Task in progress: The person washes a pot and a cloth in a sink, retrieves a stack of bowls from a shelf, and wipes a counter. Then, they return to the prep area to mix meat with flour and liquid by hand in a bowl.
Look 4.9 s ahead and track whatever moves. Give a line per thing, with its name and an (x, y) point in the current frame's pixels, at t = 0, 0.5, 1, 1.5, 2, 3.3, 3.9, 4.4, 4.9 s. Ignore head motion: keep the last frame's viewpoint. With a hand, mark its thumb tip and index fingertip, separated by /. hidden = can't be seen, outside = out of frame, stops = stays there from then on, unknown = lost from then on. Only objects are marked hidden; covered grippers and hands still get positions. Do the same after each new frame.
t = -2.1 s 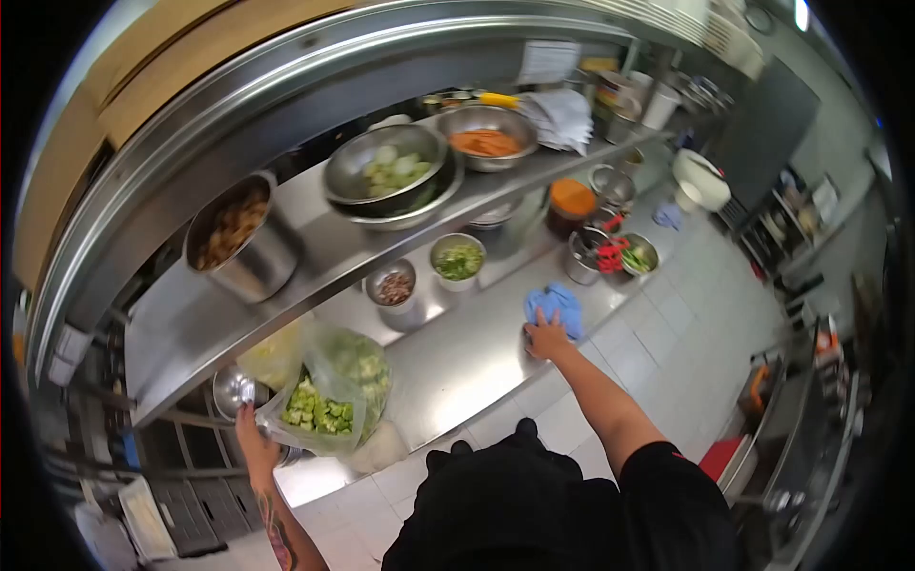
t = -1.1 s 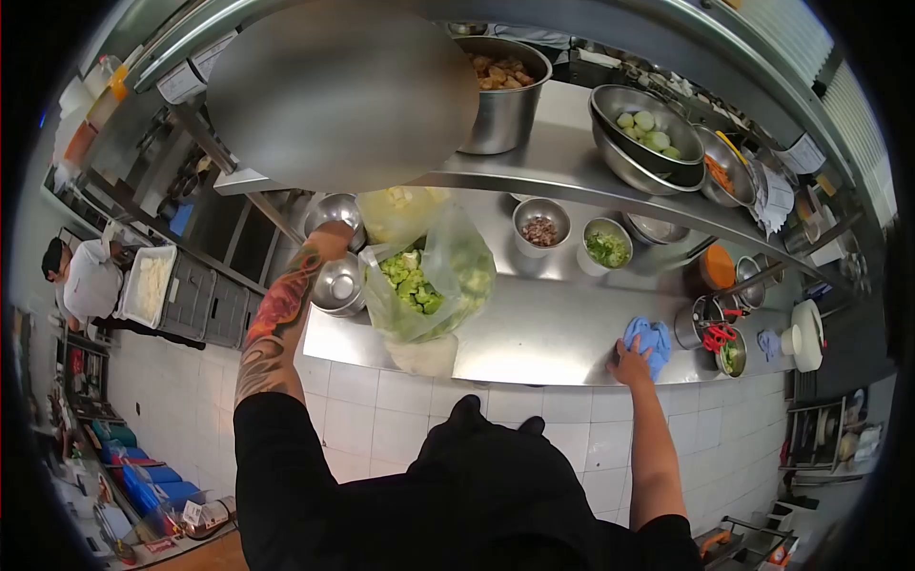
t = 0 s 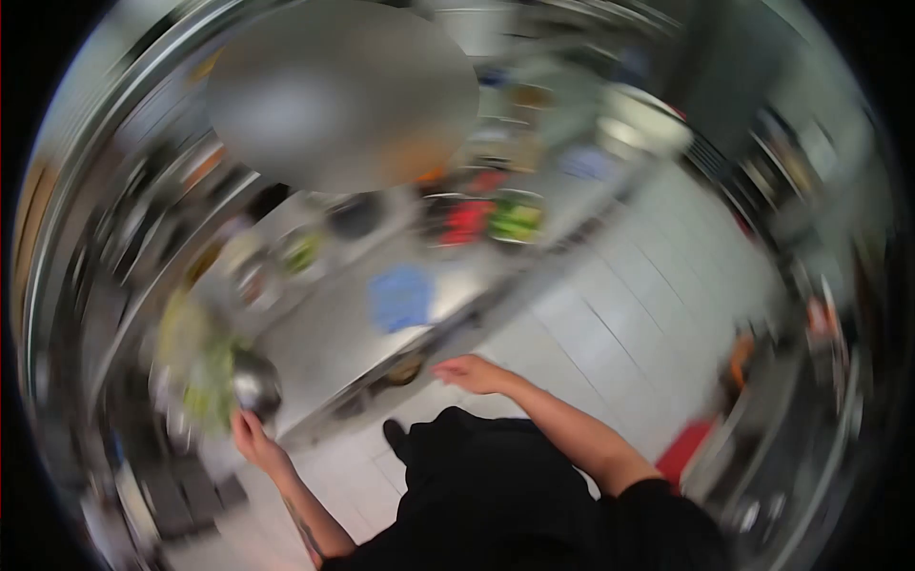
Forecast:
small steel mixing bowl: (254, 385) (700, 299) (802, 342) (804, 252) (828, 260) (853, 335) (848, 313) (846, 311) (849, 324)
left hand: (245, 407)/(254, 411) (694, 299)/(711, 273) (796, 333)/(791, 338) (798, 248)/(796, 249) (824, 254)/(823, 254) (852, 329)/(849, 333) (847, 305)/(846, 308) (844, 302)/(843, 307) (848, 315)/(846, 320)
right hand: (440, 375)/(432, 366) (708, 315)/(700, 303) (809, 358)/(805, 363) (850, 328)/(851, 329) (842, 352)/(849, 357) (857, 335)/(860, 339) (840, 353)/(847, 363) (834, 369)/(837, 379) (851, 362)/(852, 365)

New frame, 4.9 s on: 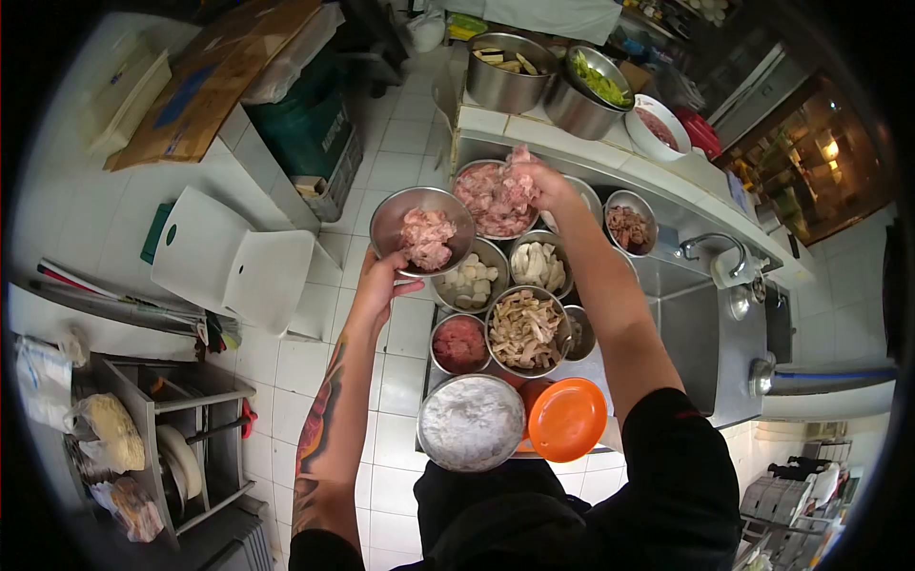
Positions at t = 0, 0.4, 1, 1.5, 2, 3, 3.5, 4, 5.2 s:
small steel mixing bowl: (422, 231) (479, 241) (559, 418) (579, 426) stops
left hand: (403, 255)/(401, 241) (456, 269)/(450, 234) (537, 447)/(530, 420) (556, 456)/(551, 449) (580, 444)/(543, 441) (457, 556)/(430, 560) (408, 546)/(390, 546) (405, 528)/(399, 526) (546, 477)/(527, 456)
right hand: (512, 163)/(505, 150) (478, 224)/(471, 197) (588, 420)/(558, 405) (624, 405)/(612, 402) (621, 411)/(611, 403) (574, 251)/(566, 250) (483, 172)/(485, 165) (504, 161)/(503, 152) (618, 442)/(610, 436)

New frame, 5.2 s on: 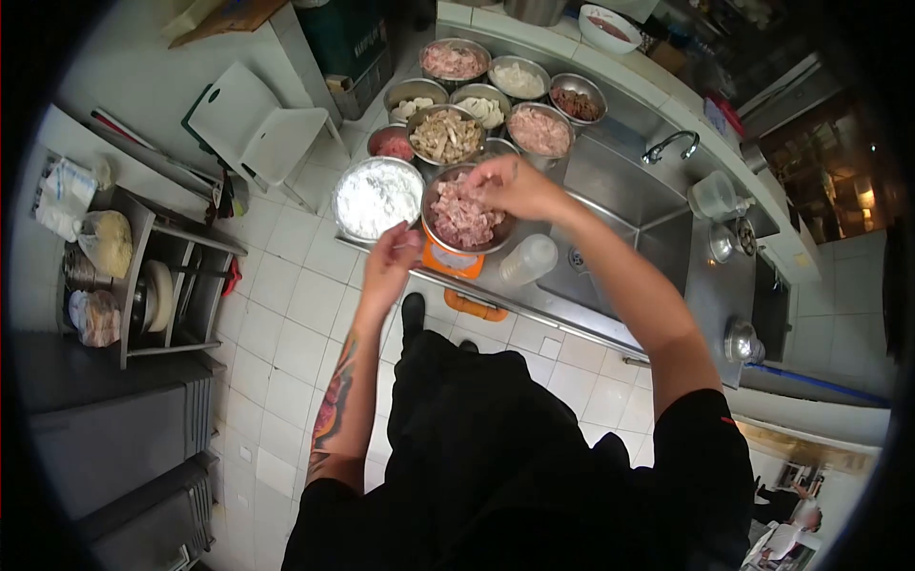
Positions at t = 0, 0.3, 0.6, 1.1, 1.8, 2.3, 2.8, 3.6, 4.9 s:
small steel mixing bowl: (467, 210) (469, 207) (388, 215) (272, 321) (308, 242) (352, 295) (543, 397) (624, 283) (630, 285)
translucent squeeze bottle: (529, 260) (529, 260) (529, 260) (529, 260) (529, 260) (529, 260) (529, 260) (529, 260) (631, 255)
left hand: (415, 240)/(407, 220) (445, 224)/(440, 201) (365, 246)/(360, 217) (272, 352)/(262, 335) (296, 264)/(295, 247) (330, 314)/(329, 284) (509, 410)/(509, 377) (539, 310)/(515, 277) (639, 255)/(644, 253)
right hand: (477, 183)/(469, 176) (452, 148)/(445, 145) (397, 114)/(392, 112) (376, 214)/(357, 197) (340, 184)/(344, 164) (359, 282)/(341, 260) (575, 406)/(578, 383) (651, 297)/(655, 300) (648, 292)/(649, 298)

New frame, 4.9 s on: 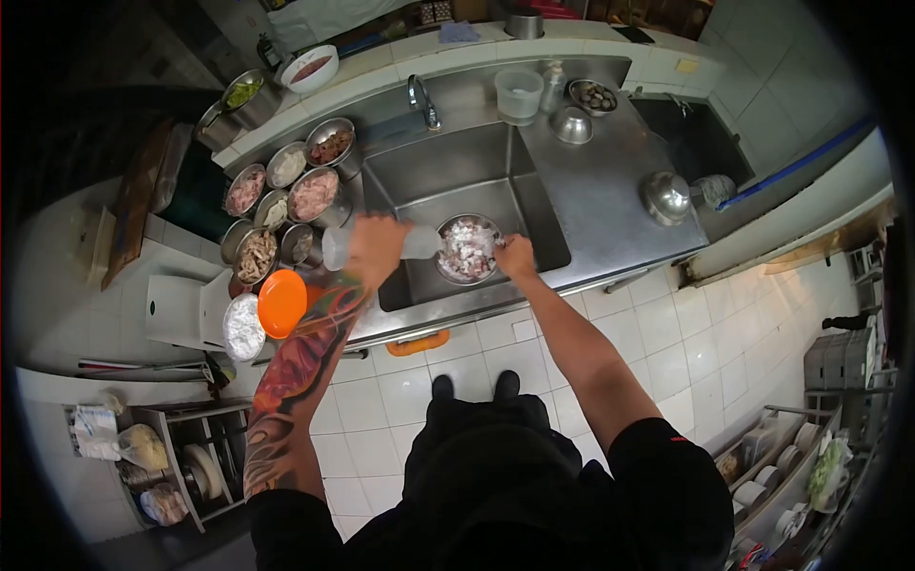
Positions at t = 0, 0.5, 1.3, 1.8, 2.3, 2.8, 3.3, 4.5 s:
small steel mixing bowl: (467, 248) (453, 257) (548, 269) (743, 340) (799, 379) (813, 400) (807, 429) (773, 516)
translucent squeeze bottle: (380, 246) (345, 263) (341, 309) hidden hidden hidden hidden hidden
left hand: (390, 238)/(400, 230) (355, 264)/(365, 244) (372, 326)/(334, 311) (726, 354)/(732, 329) (792, 379)/(798, 364) (809, 397)/(816, 387) (807, 419)/(812, 417) (778, 506)/(774, 508)
right hand: (495, 240)/(503, 242) (482, 254)/(490, 258) (584, 274)/(585, 283) (767, 349)/(774, 341) (794, 378)/(812, 370) (814, 402)/(825, 395) (809, 424)/(813, 428) (768, 510)/(768, 524)

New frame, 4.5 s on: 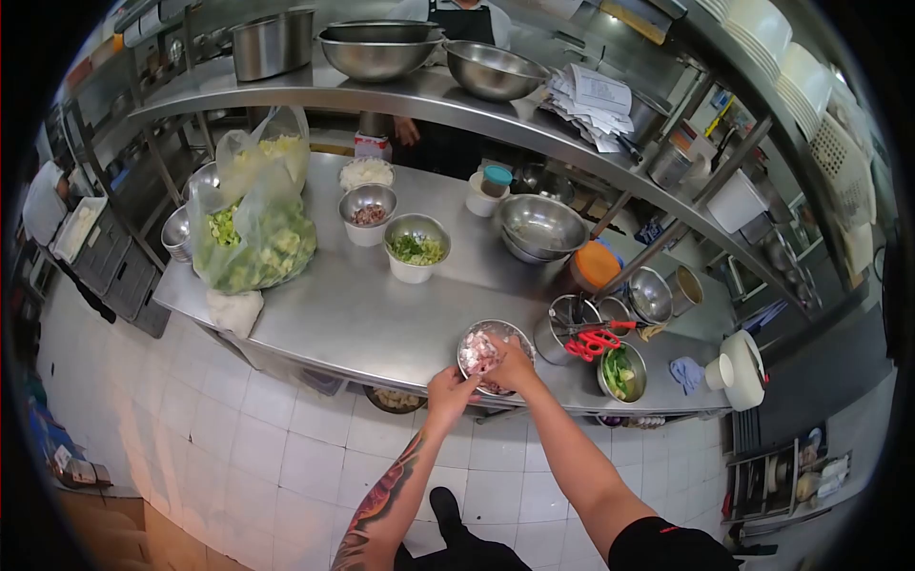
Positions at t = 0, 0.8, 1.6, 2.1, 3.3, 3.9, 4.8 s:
small steel mixing bowl: (495, 357) (495, 356) (461, 417) (398, 434) (378, 453) (386, 454) (378, 456)
left hand: (476, 371)/(474, 363) (487, 379)/(475, 365) (461, 452)/(440, 414) (400, 471)/(383, 429) (385, 488)/(361, 445) stops
right hand: (486, 374)/(488, 330) (493, 363)/(483, 333) (441, 429)/(442, 386) (415, 446)/(393, 395) (402, 471)/(362, 442) (387, 452)/(353, 430) (386, 475)/(360, 465)

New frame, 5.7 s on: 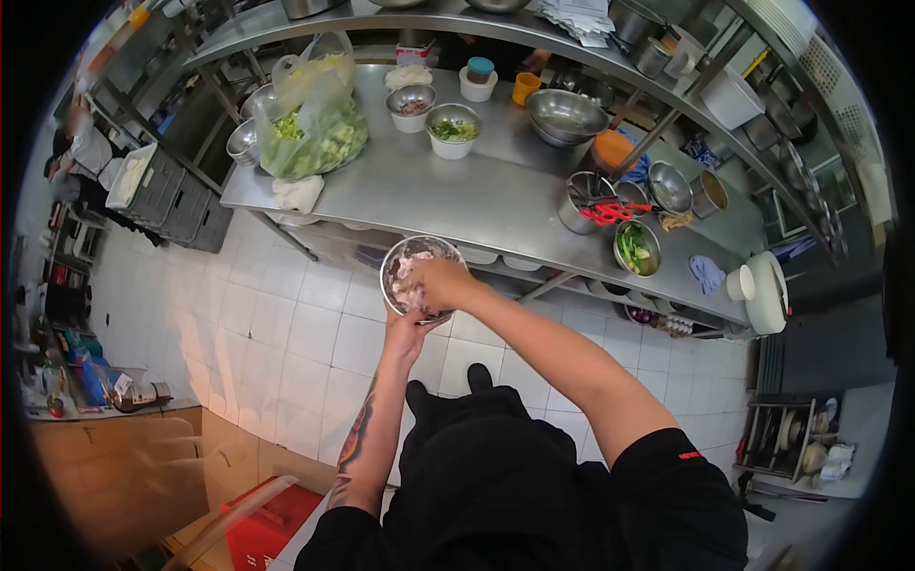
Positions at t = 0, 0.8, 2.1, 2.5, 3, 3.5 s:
small steel mixing bowl: (423, 277) (505, 249) (486, 181) (486, 181) (498, 162) (523, 150)
steel bowl of chopped greens: (453, 124) (453, 124) (453, 124) (432, 133) (423, 141) (423, 141)
left hand: (425, 310)/(404, 276) (505, 278)/(489, 246) (436, 132)/(429, 140) (416, 138)/(417, 150) (490, 188)/(493, 195) (531, 251)/(530, 261)
right hand: (424, 293)/(408, 289) (502, 239)/(490, 226) (494, 162)/(495, 156) (493, 175)/(492, 171) (554, 144)/(552, 132) (762, 409)/(772, 403)

